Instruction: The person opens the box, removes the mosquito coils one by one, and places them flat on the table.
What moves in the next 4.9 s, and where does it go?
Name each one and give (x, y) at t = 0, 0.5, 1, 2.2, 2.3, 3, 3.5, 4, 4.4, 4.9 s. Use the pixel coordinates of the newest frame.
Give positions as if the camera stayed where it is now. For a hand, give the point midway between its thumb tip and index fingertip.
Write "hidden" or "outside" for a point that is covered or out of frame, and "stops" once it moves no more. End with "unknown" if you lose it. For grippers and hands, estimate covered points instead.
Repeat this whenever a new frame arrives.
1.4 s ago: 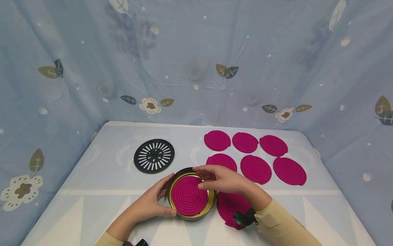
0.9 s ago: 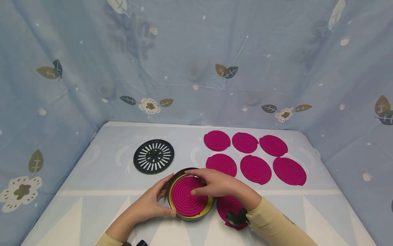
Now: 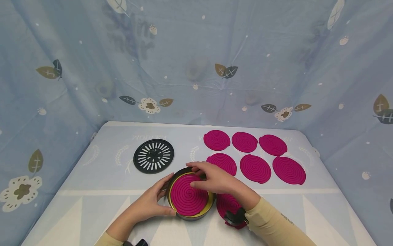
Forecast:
magenta spiral mosquito coil: (190, 195) (191, 196) (192, 196) (194, 193) (194, 191) (207, 179) (224, 176) (240, 178) (252, 182) (263, 191)
right hand: (186, 176) (189, 177) (193, 179) (199, 181) (201, 179) (218, 170) (236, 170) (252, 173) (265, 179) (277, 187)

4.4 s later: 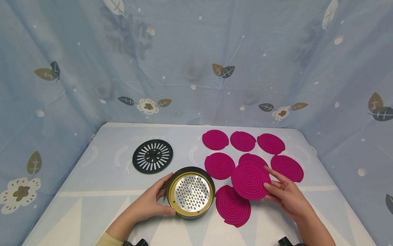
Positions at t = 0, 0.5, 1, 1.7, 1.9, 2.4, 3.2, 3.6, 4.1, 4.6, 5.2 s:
magenta spiral mosquito coil: (251, 180) (261, 189) (268, 193) (272, 200) stops
right hand: (264, 177) (275, 185) (280, 188) (284, 195) (284, 195) (287, 197) (291, 199) stops

